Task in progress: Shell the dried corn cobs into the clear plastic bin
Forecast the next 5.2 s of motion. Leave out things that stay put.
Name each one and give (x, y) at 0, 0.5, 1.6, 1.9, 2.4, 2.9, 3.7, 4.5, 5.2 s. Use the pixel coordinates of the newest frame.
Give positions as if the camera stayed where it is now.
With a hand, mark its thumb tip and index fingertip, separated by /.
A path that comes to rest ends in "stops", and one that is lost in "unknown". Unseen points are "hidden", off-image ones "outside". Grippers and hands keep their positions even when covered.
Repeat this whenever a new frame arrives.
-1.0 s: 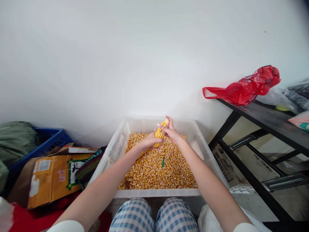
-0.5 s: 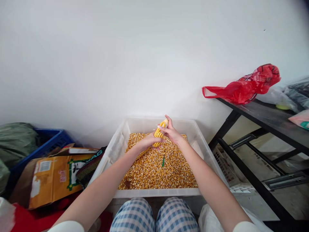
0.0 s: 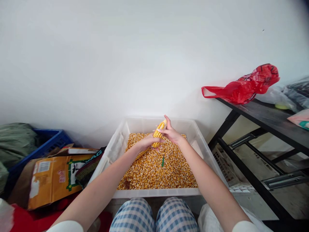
left hand: (164, 142)/(164, 136) (164, 141)/(164, 134) (165, 142)/(163, 133) (165, 143)/(164, 133) (165, 143)/(164, 133) (165, 143)/(163, 135) (164, 142)/(161, 134) (160, 138)/(155, 132) (158, 138)/(154, 132)
right hand: (160, 130)/(164, 116) (162, 126)/(165, 115) (165, 122)/(164, 118) (162, 124)/(165, 118) (161, 127)/(164, 119) (159, 130)/(164, 119) (160, 125)/(166, 117) (162, 126)/(165, 117) (160, 130)/(162, 121)

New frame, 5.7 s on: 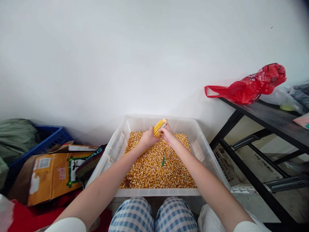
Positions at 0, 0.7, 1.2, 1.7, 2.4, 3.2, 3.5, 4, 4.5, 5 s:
left hand: (159, 139)/(155, 133) (160, 140)/(155, 134) (161, 139)/(155, 132) (163, 139)/(158, 132) (164, 140)/(160, 133) (166, 140)/(161, 133) (165, 141)/(160, 134) (165, 140)/(160, 134) (167, 140)/(161, 132) (165, 139)/(163, 134)
right hand: (161, 130)/(162, 124) (160, 131)/(162, 126) (160, 126)/(162, 124) (158, 127)/(162, 122) (159, 127)/(163, 123) (161, 125)/(163, 122) (162, 123)/(165, 122) (165, 121)/(165, 122) (167, 119)/(166, 120) (167, 119)/(165, 119)

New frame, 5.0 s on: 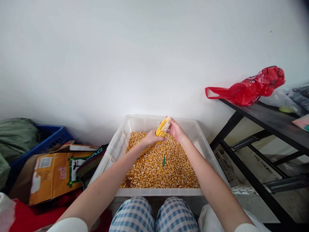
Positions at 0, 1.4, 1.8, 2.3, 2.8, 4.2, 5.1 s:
right hand: (168, 120)/(166, 119) (163, 127)/(168, 116) (161, 129)/(169, 117) (160, 128)/(169, 119) (161, 128)/(168, 119) (167, 127)/(165, 125) unknown

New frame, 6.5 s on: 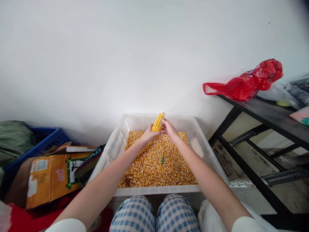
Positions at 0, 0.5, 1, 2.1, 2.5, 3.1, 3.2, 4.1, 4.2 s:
partly shelled yellow corn cob: (158, 122) (159, 124) (158, 123) (143, 128) stops
left hand: (163, 132)/(158, 127) (164, 133)/(158, 128) (163, 132)/(159, 127) (140, 117)/(141, 121) (140, 118)/(142, 121) (141, 120)/(144, 121) (140, 120)/(143, 121) (138, 121)/(140, 123) (139, 121)/(140, 123)
right hand: (163, 122)/(160, 121) (163, 126)/(162, 125) (163, 125)/(160, 121) (149, 134)/(151, 131) (150, 129)/(147, 131) (151, 127)/(145, 132) (150, 129)/(145, 133) (154, 127)/(150, 138) (152, 128)/(150, 137)

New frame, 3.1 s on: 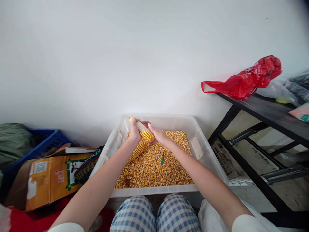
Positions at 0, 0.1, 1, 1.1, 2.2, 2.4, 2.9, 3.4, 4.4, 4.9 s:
left hand: (139, 120)/(143, 121) (138, 120)/(141, 122) (137, 121)/(138, 123) (137, 121)/(138, 123) (144, 124)/(150, 125) (144, 123)/(150, 124) (145, 125)/(150, 126) (143, 124)/(147, 125) stops
right hand: (150, 127)/(144, 132) (148, 129)/(143, 134) (152, 127)/(148, 138) (151, 128)/(149, 137) (149, 129)/(149, 139) (148, 130)/(148, 137) (148, 130)/(146, 132) (147, 133)/(146, 138) (147, 133)/(147, 141) (153, 127)/(147, 132)

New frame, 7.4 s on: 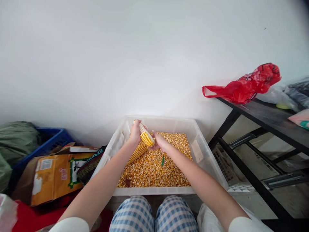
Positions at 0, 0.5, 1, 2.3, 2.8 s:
partly shelled yellow corn cob: (144, 134) (145, 136) (147, 136) (150, 139) (146, 135)
left hand: (141, 121)/(141, 123) (144, 122)/(143, 125) (144, 124)/(144, 125) (149, 125)/(148, 127) (144, 123)/(142, 125)
right hand: (154, 130)/(150, 138) (148, 133)/(144, 139) (151, 130)/(147, 139) unknown

